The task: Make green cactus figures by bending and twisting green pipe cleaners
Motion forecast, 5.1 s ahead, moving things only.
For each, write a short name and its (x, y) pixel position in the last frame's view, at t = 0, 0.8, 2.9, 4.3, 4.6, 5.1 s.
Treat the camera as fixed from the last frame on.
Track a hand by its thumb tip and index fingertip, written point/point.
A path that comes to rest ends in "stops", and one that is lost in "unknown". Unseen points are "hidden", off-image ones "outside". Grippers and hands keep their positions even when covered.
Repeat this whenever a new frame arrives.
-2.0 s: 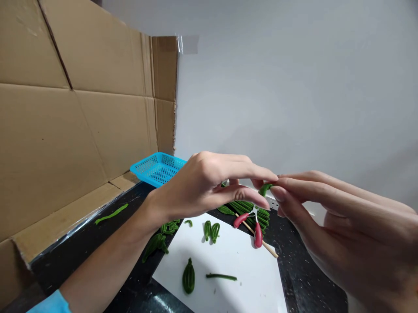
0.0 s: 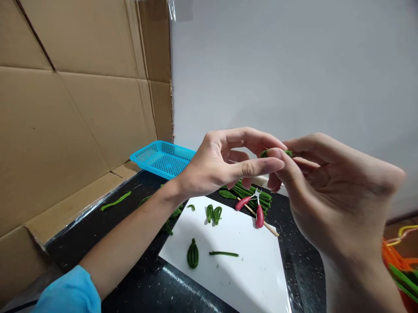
short green pipe cleaner piece: (276, 153) hidden (201, 207) stops
left hand: (290, 164)/(282, 153) (199, 207)/(202, 204) (200, 187)/(206, 186) (211, 178)/(211, 172) (212, 177)/(210, 172) (213, 160)/(211, 163)
right hand: (261, 154)/(273, 167) (244, 190)/(244, 197) (234, 303)/(218, 280) (269, 244)/(246, 198) (272, 247)/(249, 194) (281, 243)/(258, 192)

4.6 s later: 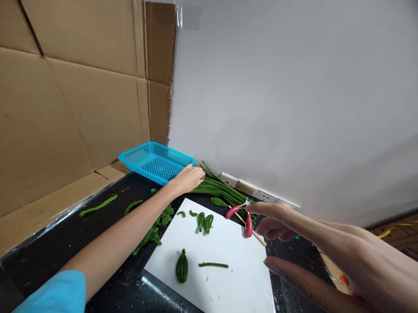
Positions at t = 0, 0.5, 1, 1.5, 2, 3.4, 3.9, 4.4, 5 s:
long green pipe cleaner: hidden (216, 178) (229, 150) (263, 149) (264, 156) (285, 157) (277, 155) (291, 154) (284, 160)
left hand: (205, 183)/(203, 178) (207, 167)/(206, 169) (208, 137)/(204, 142) (234, 131)/(225, 135) (241, 140)/(236, 145) (264, 175)/(250, 194) (305, 204)/(283, 217) (308, 199)/(297, 211) (354, 247)/(308, 247)
right hand: (268, 261)/(248, 206) (276, 257)/(255, 204) (278, 220)/(263, 187) (282, 180)/(268, 173) (278, 177)/(259, 183) (296, 162)/(287, 180) (285, 157)/(280, 171) (282, 161)/(278, 183) (280, 164)/(265, 162)

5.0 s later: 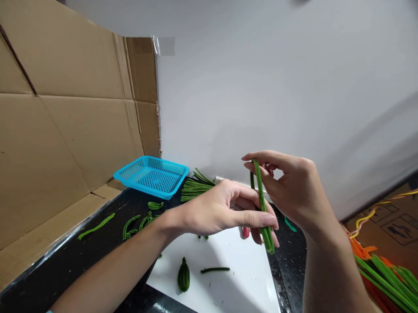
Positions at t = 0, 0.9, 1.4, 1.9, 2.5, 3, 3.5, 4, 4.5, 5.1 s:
long green pipe cleaner: (255, 161) (260, 156) (251, 156) (266, 149) (252, 116) (253, 126) (269, 119) (314, 107) (324, 126) (350, 158)
left hand: (302, 226)/(278, 234) (291, 242)/(280, 229) (291, 245)/(282, 236) (280, 214)/(268, 196) (253, 170)/(252, 177) (258, 175)/(251, 188) (257, 174)/(265, 189) (264, 177)/(271, 195) (262, 177)/(262, 201) (254, 170)/(250, 194)
right hand: (256, 164)/(243, 164) (248, 156)/(249, 155) (247, 156)/(245, 157) (258, 150)/(257, 150) (248, 164)/(243, 144) (255, 155)/(247, 156) (251, 170)/(250, 155) (296, 146)/(280, 149) (261, 186)/(261, 176) (284, 177)/(294, 174)

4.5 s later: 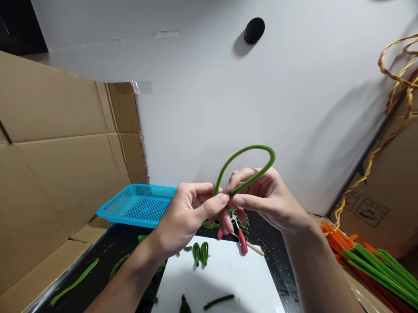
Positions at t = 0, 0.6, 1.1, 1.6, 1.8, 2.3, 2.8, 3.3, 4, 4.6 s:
long green pipe cleaner: (264, 148) (283, 170) (288, 163) (256, 169) (244, 180) (230, 192) (218, 203) (220, 212) (196, 204) (210, 185)
left hand: (233, 193)/(238, 214) (224, 187)/(226, 210) (213, 182)/(214, 200) (201, 167)/(199, 181) (197, 162)/(196, 175) (192, 160)/(196, 164) (187, 161)/(190, 168) (193, 172)/(195, 176) (172, 157)/(172, 163) (173, 156)/(160, 149)
right hand: (232, 201)/(230, 193) (248, 190)/(254, 187) (269, 181)/(276, 178) (254, 171)/(254, 180) (239, 183)/(242, 193) (225, 198)/(235, 211) (212, 209)/(225, 222) (214, 214)/(228, 224) (193, 208)/(193, 190) (206, 183)/(207, 199)

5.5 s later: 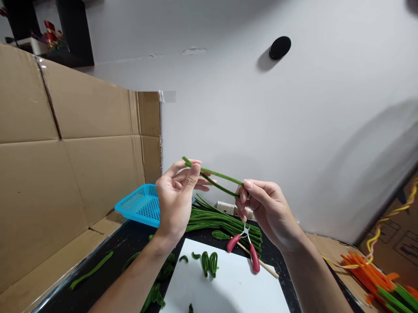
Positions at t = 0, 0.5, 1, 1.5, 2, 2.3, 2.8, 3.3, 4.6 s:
long green pipe cleaner: (247, 191) (252, 191) (239, 199) (243, 197) (244, 197) (245, 195) (247, 194) (250, 188) (243, 184)
left hand: (202, 163)/(200, 165) (202, 164)/(196, 161) (204, 164)/(198, 173) (206, 166)/(200, 169) (207, 167)/(204, 169) (205, 165)/(203, 170) (205, 167)/(204, 173) (202, 164)/(201, 183) (198, 164)/(196, 171)
right hand: (242, 180)/(243, 205) (248, 178)/(251, 204) (231, 186)/(245, 208) (235, 186)/(252, 206) (236, 185)/(253, 206) (238, 182)/(254, 205) (241, 182)/(257, 206) (246, 178)/(252, 202) (242, 179)/(242, 185)

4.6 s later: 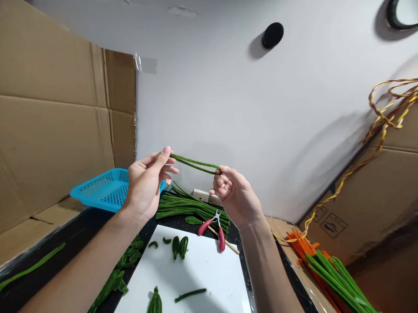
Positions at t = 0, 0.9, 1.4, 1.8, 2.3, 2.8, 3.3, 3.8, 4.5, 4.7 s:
long green pipe cleaner: (220, 170) (227, 168) (226, 171) (227, 163) (222, 164) (219, 168) (218, 167) (210, 172) (218, 170) (218, 170)
left hand: (175, 146)/(173, 154) (184, 151)/(183, 155) (182, 149)/(182, 154) (181, 150)/(177, 152) (187, 153)/(186, 154) (187, 153)/(185, 156) (189, 158)/(189, 158) (190, 159)/(194, 166) (180, 147)/(183, 154) (181, 147)/(182, 152)
right hand: (219, 166)/(219, 172) (226, 163)/(226, 172) (225, 165)/(226, 175) (226, 160)/(222, 166) (223, 161)/(218, 167) (218, 163)/(215, 173) (213, 165)/(216, 169) (211, 175)/(207, 178) (213, 176)/(215, 175) (217, 175)/(217, 179)

